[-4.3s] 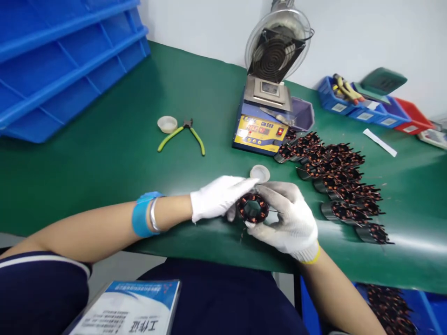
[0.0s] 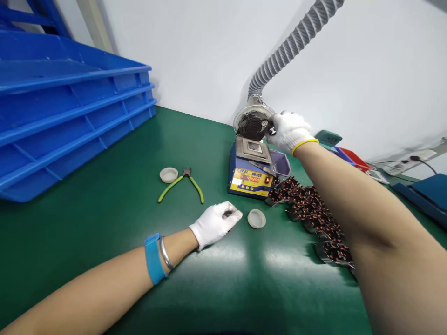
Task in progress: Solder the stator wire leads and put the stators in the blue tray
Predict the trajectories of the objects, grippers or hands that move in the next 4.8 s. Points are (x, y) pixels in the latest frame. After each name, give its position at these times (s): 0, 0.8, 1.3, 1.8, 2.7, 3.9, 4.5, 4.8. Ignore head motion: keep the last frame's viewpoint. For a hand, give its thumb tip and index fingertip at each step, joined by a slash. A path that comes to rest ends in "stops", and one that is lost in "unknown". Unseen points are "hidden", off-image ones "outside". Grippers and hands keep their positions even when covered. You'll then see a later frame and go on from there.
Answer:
copper-wound stator: (272, 128) (307, 138) outside hidden hidden hidden hidden hidden
copper-wound stator: (331, 251) (331, 251) (331, 251) (331, 251) (231, 247) (243, 268) (250, 255) (257, 259)
right hand: (265, 135)/(272, 124) (292, 132)/(294, 134) outside outside (253, 285)/(244, 278) (276, 271)/(268, 268) (289, 269)/(283, 269) (267, 279)/(270, 240)

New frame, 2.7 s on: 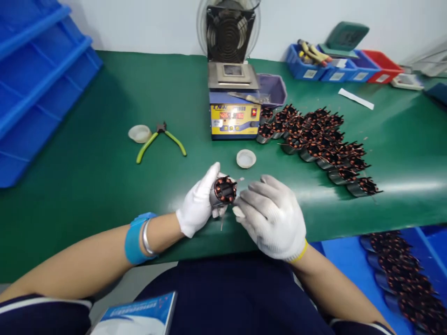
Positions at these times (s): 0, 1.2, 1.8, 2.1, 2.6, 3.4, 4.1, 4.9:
copper-wound stator: (223, 191) (236, 205) (243, 194) (251, 196) (270, 194) (276, 159) (279, 153) (266, 83)
left hand: (219, 161)/(231, 187) (236, 167)/(237, 188) (248, 192)/(251, 186) (252, 199)/(253, 194) (231, 200)/(228, 207) (219, 152)/(216, 164) (222, 156)/(219, 166) (224, 159)/(222, 167)
right hand: (232, 214)/(223, 211) (245, 198)/(233, 196) (262, 194)/(253, 195) (246, 208)/(246, 173) (254, 200)/(262, 177) (265, 166)/(270, 146) (260, 160)/(259, 139) unknown

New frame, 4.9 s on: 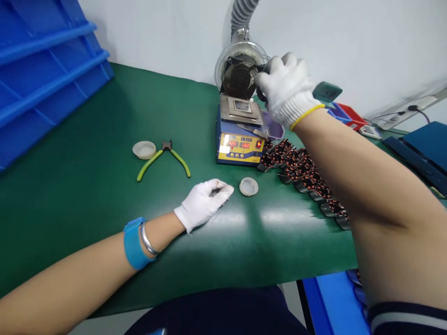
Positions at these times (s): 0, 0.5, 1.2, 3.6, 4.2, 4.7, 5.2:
copper-wound stator: (264, 116) (261, 80) (257, 79) hidden hidden hidden hidden
copper-wound stator: hidden hidden hidden (312, 223) (243, 228) (250, 228) (266, 241)
left hand: (235, 188)/(229, 194) (234, 190)/(230, 197) (235, 190)/(230, 197) (246, 201)/(237, 202) (231, 187)/(241, 208) (237, 186)/(251, 211) (254, 204)/(254, 227)

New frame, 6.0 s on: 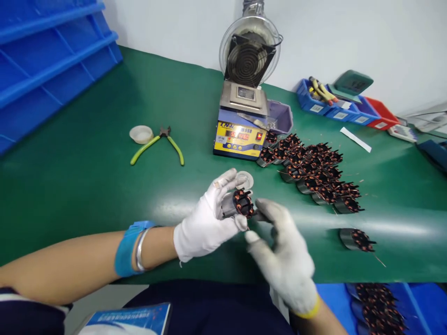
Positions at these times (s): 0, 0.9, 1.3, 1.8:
copper-wound stator: (237, 204) (256, 226) (250, 227) (266, 193)
left hand: (254, 222)/(242, 175) (245, 199)/(222, 198) (251, 200)/(235, 206) (218, 158)/(214, 167)
right hand: (254, 224)/(259, 203) (254, 234)/(258, 208) (252, 235)/(250, 210) (259, 204)/(267, 183)

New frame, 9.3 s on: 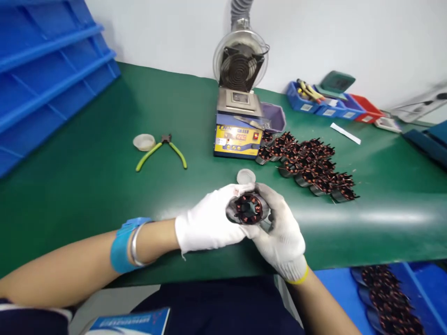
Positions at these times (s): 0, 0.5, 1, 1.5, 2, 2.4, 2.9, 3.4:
copper-wound stator: (248, 208) (266, 211) (265, 210) (260, 206) (264, 180) (267, 174) (258, 166) (248, 71)
left hand: (260, 226)/(259, 198) (240, 176)/(232, 187) (254, 197)/(235, 210) (250, 193)/(234, 204) (234, 173)/(225, 180) (233, 174)/(227, 180) (234, 174)/(227, 181) (234, 175)/(230, 178)
right hand: (245, 217)/(256, 186) (257, 219)/(270, 196) (255, 217)/(265, 192) (254, 214)/(262, 192) (260, 190)/(262, 168) (262, 183)/(264, 160) (256, 164)/(251, 162) (236, 68)/(250, 73)

